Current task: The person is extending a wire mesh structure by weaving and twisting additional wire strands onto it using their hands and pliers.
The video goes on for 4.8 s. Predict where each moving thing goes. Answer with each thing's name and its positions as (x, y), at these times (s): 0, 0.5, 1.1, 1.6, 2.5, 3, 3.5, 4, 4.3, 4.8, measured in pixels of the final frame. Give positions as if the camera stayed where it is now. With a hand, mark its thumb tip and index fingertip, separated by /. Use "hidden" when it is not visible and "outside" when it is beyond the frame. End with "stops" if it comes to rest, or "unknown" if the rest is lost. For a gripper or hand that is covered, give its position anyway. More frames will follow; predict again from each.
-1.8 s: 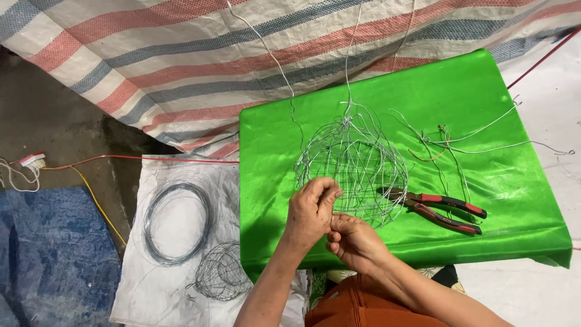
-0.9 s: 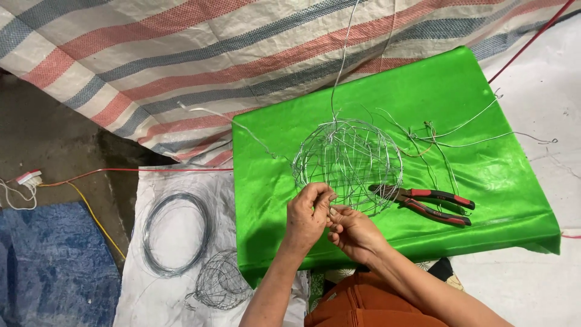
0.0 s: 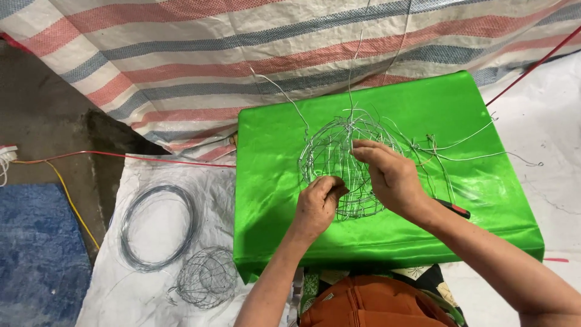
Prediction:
large silver wire mesh basket with long loose ends: (350, 167) (347, 164) (344, 159) (340, 164) (341, 163) (337, 162) (337, 166) (335, 162) (329, 165) (318, 168)
left hand: (347, 186)/(345, 187) (341, 180)/(339, 181) (339, 195)/(331, 188) (347, 231)/(343, 229) (338, 203)/(339, 196) (332, 187)/(335, 180) (323, 204)/(330, 199) (346, 163)/(343, 151) (330, 181)/(332, 180) (316, 193)/(316, 196)
right hand: (371, 154)/(352, 152) (368, 152)/(362, 149) (348, 183)/(335, 180) (355, 186)/(339, 181) (341, 189)/(339, 188) (343, 187)/(337, 180) (339, 188)/(333, 183) (351, 187)/(354, 190) (340, 185)/(340, 191) (332, 180)/(332, 179)

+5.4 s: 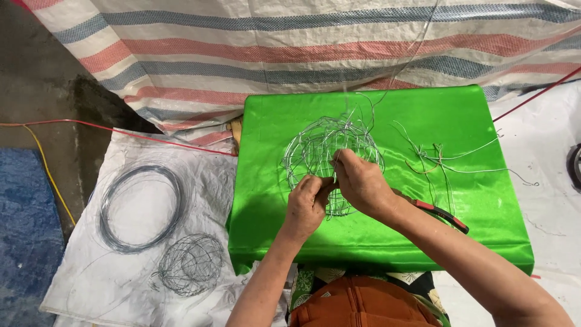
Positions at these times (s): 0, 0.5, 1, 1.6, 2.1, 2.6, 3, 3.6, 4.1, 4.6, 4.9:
large silver wire mesh basket with long loose ends: (332, 162) (332, 162) (326, 162) (330, 163) (345, 166) (355, 171) (346, 161) (347, 163) (354, 161) (331, 158) (330, 153)
left hand: (332, 185)/(332, 184) (332, 187)/(334, 187) (338, 176)/(337, 179) (345, 175)/(342, 173) (348, 170)/(345, 173) (346, 181)/(346, 170) (344, 177)/(346, 171) (334, 182)/(344, 171) (339, 175)/(339, 181) (331, 169)/(319, 177) (327, 164)/(322, 180)
right hand: (338, 164)/(333, 163) (352, 157)/(349, 154) (345, 166)/(333, 164) (340, 154)/(340, 158) (307, 251)/(298, 247) (332, 279)/(329, 279) (385, 238)/(366, 232) (345, 201)/(338, 201) (343, 207)/(337, 210) (343, 199)/(330, 198) (321, 205)/(314, 209)

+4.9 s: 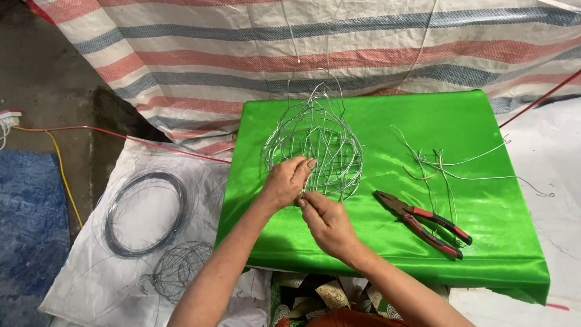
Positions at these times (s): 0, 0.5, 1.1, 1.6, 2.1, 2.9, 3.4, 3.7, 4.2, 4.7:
large silver wire mesh basket with long loose ends: (313, 150) (313, 152) (311, 154) (305, 152) (303, 153) (297, 156) (296, 156) (298, 153) (306, 149) (305, 150)
left hand: (311, 161)/(307, 179) (316, 159)/(314, 179) (316, 173)/(320, 171) (298, 168)/(293, 162) (293, 190)/(296, 185) (290, 202)/(301, 201) (299, 205)/(304, 206) (303, 201)/(308, 202) (304, 230)/(309, 228) (290, 205)/(292, 196)
right hand: (303, 203)/(296, 207) (309, 214)/(309, 213) (333, 184)/(327, 168) (321, 170)/(318, 162) (324, 169)/(321, 160) (326, 163)/(320, 155) (303, 165)/(301, 159) (302, 163)/(302, 162) (336, 183)/(332, 176) (311, 206)/(310, 191)

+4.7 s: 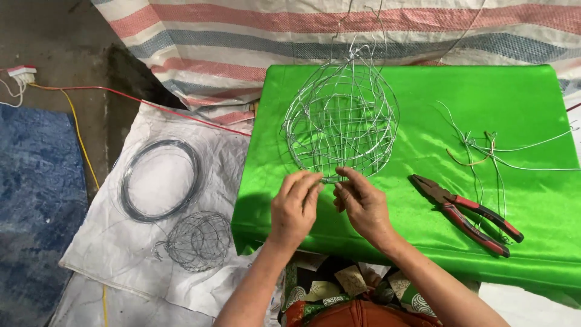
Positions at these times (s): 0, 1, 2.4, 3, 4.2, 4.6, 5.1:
large silver wire mesh basket with long loose ends: (340, 123) (339, 127) (340, 122) (343, 126) (347, 117) (351, 114) (354, 111)
left hand: (318, 184)/(322, 175) (330, 134)/(324, 129) (316, 164)/(328, 158) (328, 155)/(326, 158) (333, 137)/(330, 139) (334, 134)/(333, 139) (338, 129)/(338, 135)
right hand: (341, 187)/(340, 170) (328, 190)/(320, 175) (333, 187)/(328, 172) (330, 193)/(323, 180) (364, 200)/(359, 189) (360, 202)/(357, 188) (343, 209)/(339, 196)

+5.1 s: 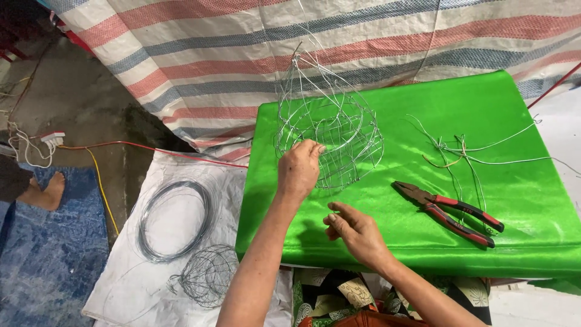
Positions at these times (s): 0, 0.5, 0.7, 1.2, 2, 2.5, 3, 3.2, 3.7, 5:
large silver wire mesh basket with long loose ends: (330, 130) (335, 134) (336, 131) (334, 127) (345, 129) (343, 131) (343, 130) (343, 129) (342, 132) (351, 136)
left hand: (318, 147)/(320, 152) (326, 152)/(322, 157) (327, 144)/(328, 149) (331, 148)/(331, 154) (342, 152)/(341, 153) (342, 154)/(340, 154) (338, 152)/(337, 151) (339, 151)/(338, 150) (341, 155)/(340, 155) (348, 158)/(348, 156)
right hand: (332, 217)/(329, 206) (356, 206)/(352, 199) (345, 226)/(332, 220) (388, 165)/(376, 161) (358, 171)/(350, 167) (343, 176)/(334, 173) (337, 174)/(330, 173) (337, 176)/(330, 174) (360, 172)/(348, 177) (356, 178)/(357, 174)

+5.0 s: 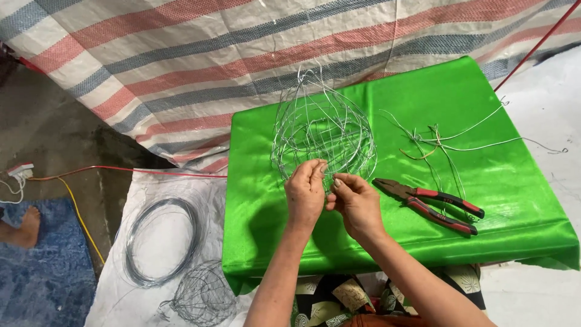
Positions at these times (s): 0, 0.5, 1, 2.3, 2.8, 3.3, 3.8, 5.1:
large silver wire mesh basket with long loose ends: (324, 139) (308, 148) (310, 149) (315, 153) (318, 151) (311, 157) (314, 156) (330, 149)
left hand: (323, 162)/(323, 160) (313, 176)/(311, 169) (315, 178)/(317, 171) (325, 180)/(327, 178) (327, 182)/(329, 182) (324, 190)/(329, 189) (322, 192)/(325, 190) (306, 192)/(330, 185)
right hand: (335, 181)/(335, 176) (336, 186)/(335, 181) (327, 178)/(326, 181) (339, 173)/(335, 173) (343, 181)/(343, 187) (340, 177)/(337, 184) (306, 222)/(314, 224) (302, 204)/(308, 201)

